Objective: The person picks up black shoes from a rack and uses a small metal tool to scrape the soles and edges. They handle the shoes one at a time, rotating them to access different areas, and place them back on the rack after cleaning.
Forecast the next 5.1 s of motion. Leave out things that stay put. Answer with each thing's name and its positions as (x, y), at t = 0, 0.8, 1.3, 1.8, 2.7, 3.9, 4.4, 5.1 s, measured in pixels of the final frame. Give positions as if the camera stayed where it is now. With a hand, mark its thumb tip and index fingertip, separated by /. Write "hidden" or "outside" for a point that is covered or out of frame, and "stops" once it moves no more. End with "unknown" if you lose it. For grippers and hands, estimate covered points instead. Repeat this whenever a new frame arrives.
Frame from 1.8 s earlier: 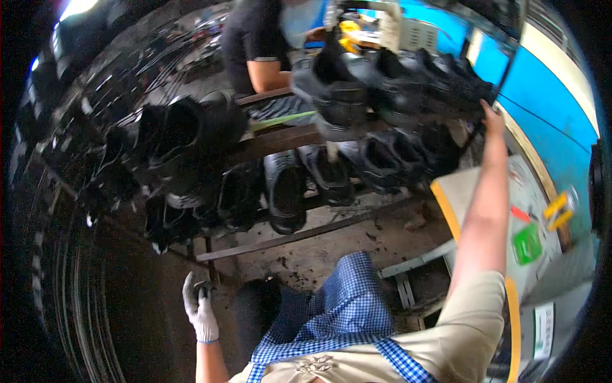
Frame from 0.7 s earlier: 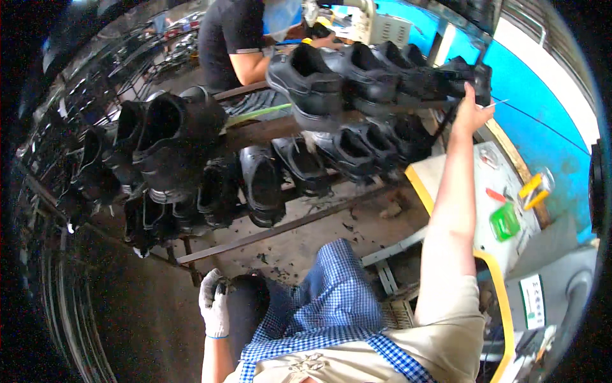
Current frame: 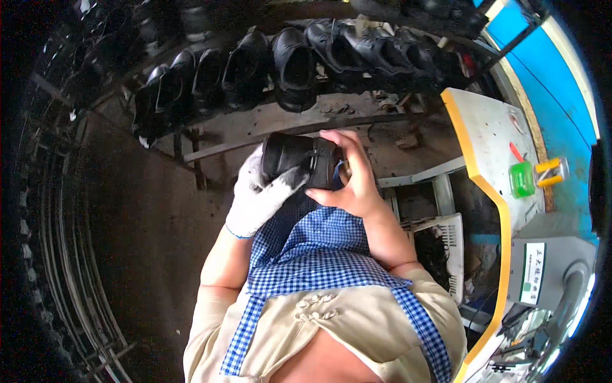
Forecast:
black leather shoe: (304, 163) (298, 164) (294, 149) (285, 170) (277, 216) (274, 177) (304, 161) (303, 162)
small metal scraping tool: (497, 103) (355, 193) (351, 156) (337, 172) (304, 212) hidden (380, 151) (343, 115)
left hand: (294, 172)/(294, 154) (312, 188)/(313, 168) (309, 178)/(305, 155) (232, 174)/(203, 155) (292, 207)/(288, 169) (212, 151)/(220, 141) (223, 157)/(236, 154) (305, 202)/(297, 179)
right hand: (313, 188)/(329, 132) (321, 166)/(329, 161) (347, 173)/(332, 152) (348, 181)/(323, 176) (321, 188)/(318, 185) (330, 223)/(331, 183) (363, 171)/(365, 174) (313, 160)/(327, 106)

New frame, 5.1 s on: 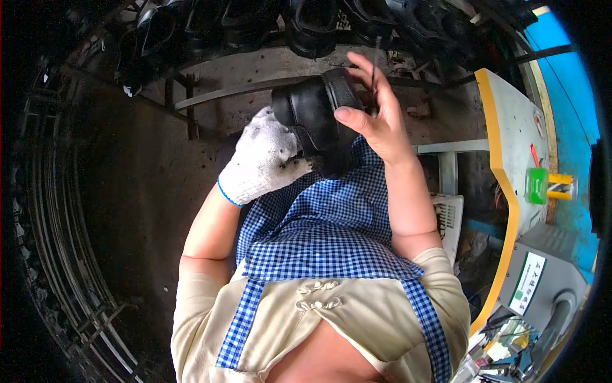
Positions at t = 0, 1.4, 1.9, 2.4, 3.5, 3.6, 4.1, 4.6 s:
black leather shoe: (318, 117) (261, 118) (266, 116) (279, 127) (296, 133) (296, 132) (343, 136) (346, 145)
small metal scraping tool: (376, 67) (304, 170) (291, 152) (324, 151) (400, 117) (401, 130) hidden hidden
left hand: (313, 165)/(306, 136) (288, 153)/(292, 142) (296, 158)/(292, 156) (297, 160)/(300, 151) (271, 137)/(274, 124) (271, 134)/(273, 121) (301, 164)/(305, 142) (294, 148)/(298, 144)
right hand: (332, 116)/(355, 54) (318, 154)/(313, 145) (316, 148)/(321, 139) (326, 148)/(337, 142) (378, 128)/(371, 119) (392, 148)/(372, 134) (360, 135)/(381, 121) (370, 144)/(388, 110)

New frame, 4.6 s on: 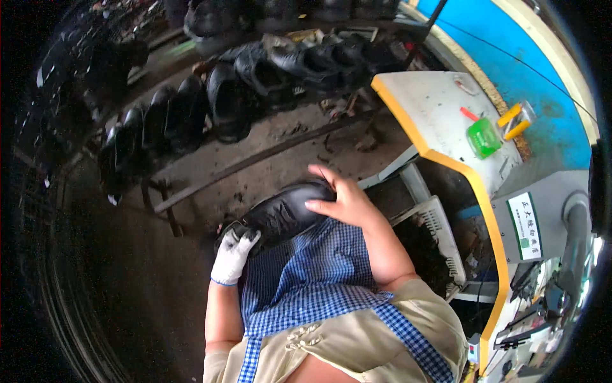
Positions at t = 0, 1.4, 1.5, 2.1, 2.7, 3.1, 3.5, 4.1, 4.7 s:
black leather shoe: (279, 215) (406, 12) stops
black leather shoe: hidden (388, 2) (388, 3) (426, 33) (264, 234) (250, 231) (252, 227) (256, 209) (254, 277)
small metal scraping tool: hidden (401, 8) (401, 8) (370, 63) (290, 207) (282, 242) (317, 192) (306, 224) (293, 263)
left hand: (254, 231)/(257, 225) (249, 241)/(246, 230) (249, 241)/(246, 230) (260, 245)/(257, 231) (260, 236)/(265, 223) (266, 244)/(265, 224) (265, 238)/(265, 224) (234, 255)/(211, 238) (265, 266)/(259, 217)
right hand: (310, 203)/(314, 168) (381, 14)/(404, 13) (379, 14)/(404, 12) (427, 48)/(470, 59) (283, 252)/(273, 200) (277, 227)/(278, 218) (291, 217)/(290, 195) (317, 212)/(288, 220) (294, 237)/(275, 234)

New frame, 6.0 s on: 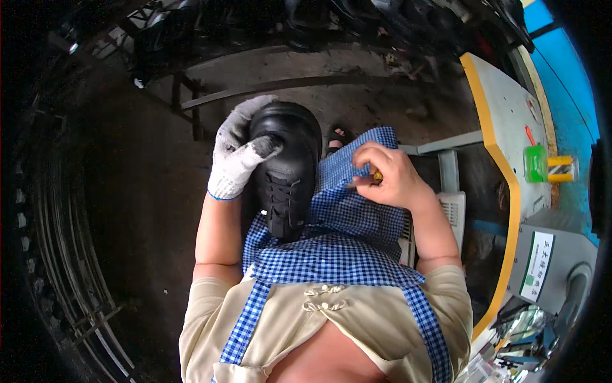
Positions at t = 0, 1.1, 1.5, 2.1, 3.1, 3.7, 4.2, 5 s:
black leather shoe: (285, 168) (332, 108) (545, 59) (501, 5) stops
black leather shoe: outside outside outside outside (337, 145) (303, 134) (308, 138) (288, 149)
small metal scraping tool: (363, 181) (430, 124) hidden hidden hidden (325, 154) (378, 128) (343, 136)
left hand: (275, 142)/(267, 99) (226, 111)/(239, 97) (252, 124)/(262, 116) (253, 141)/(258, 132) (317, 143)/(320, 125) (314, 165)/(312, 137) (322, 168)/(324, 145) (234, 133)/(208, 107)
right hand: (357, 183)/(363, 168) (391, 152)/(391, 124) (527, 76)/(545, 97) outside/(489, 7) (355, 161)/(365, 110) (339, 142)/(338, 131) (358, 136)/(351, 123) (366, 153)/(334, 151)

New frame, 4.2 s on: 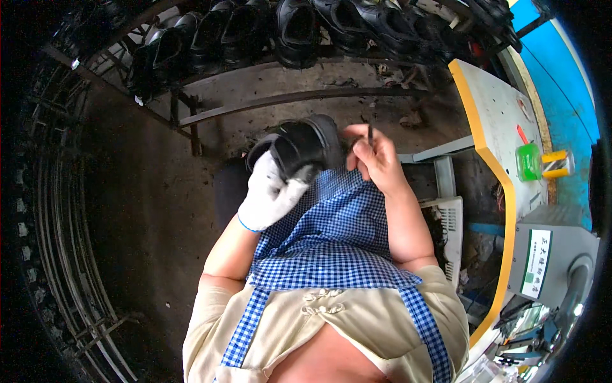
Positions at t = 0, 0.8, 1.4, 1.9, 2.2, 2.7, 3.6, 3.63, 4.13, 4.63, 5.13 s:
black leather shoe: (301, 148) (284, 160) (279, 194) (285, 200) (286, 198) (275, 191) (312, 131) (317, 128) (535, 14) hidden hidden
black leather shoe: outside outside outside outside outside outside outside outside outside outside (496, 13)
small metal scraping tool: (370, 137) (336, 146) (302, 156) (306, 158) (307, 151) (348, 146) (399, 126) (408, 125) hidden hidden hidden
left hand: (316, 177)/(318, 155) (232, 144)/(207, 120) (286, 179)/(272, 130) (290, 183)/(278, 138) (290, 181)/(277, 137) (266, 163)/(253, 125) (212, 125)/(229, 112) (213, 126)/(232, 112) (250, 152)/(258, 143) (261, 160)/(263, 150) (272, 169)/(274, 157)
right hand: (351, 145)/(344, 134) (360, 163)/(329, 162) (334, 167)/(316, 152) (346, 168)/(324, 157) (348, 163)/(327, 154) (342, 160)/(338, 125) (380, 155)/(367, 150) (384, 155)/(372, 148) (498, 34)/(513, 43) outside (483, 34)/(516, 47)

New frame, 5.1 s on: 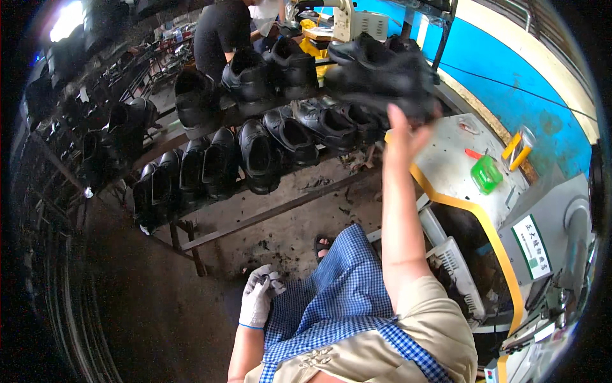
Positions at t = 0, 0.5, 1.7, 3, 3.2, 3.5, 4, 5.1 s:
black leather shoe: (387, 86) (290, 257) (264, 253) (275, 297) (278, 302) (284, 305) (290, 303) (290, 302)
small metal scraping tool: hidden hidden (304, 231) (295, 282) (298, 289) (305, 297) hidden (300, 293)
left hand: (268, 278)/(268, 268) (279, 260)/(279, 242) (308, 303)/(307, 288) (277, 285)/(268, 255) (290, 294)/(281, 258) (302, 298)/(293, 261) (298, 295)/(291, 264) (294, 294)/(289, 265)
right hand: (389, 106)/(423, 93) (308, 268)/(303, 221) (312, 258)/(300, 245) (297, 271)/(284, 263) (306, 269)/(297, 266) (319, 277)/(318, 272) (312, 262)/(309, 253) (319, 277)/(305, 273)

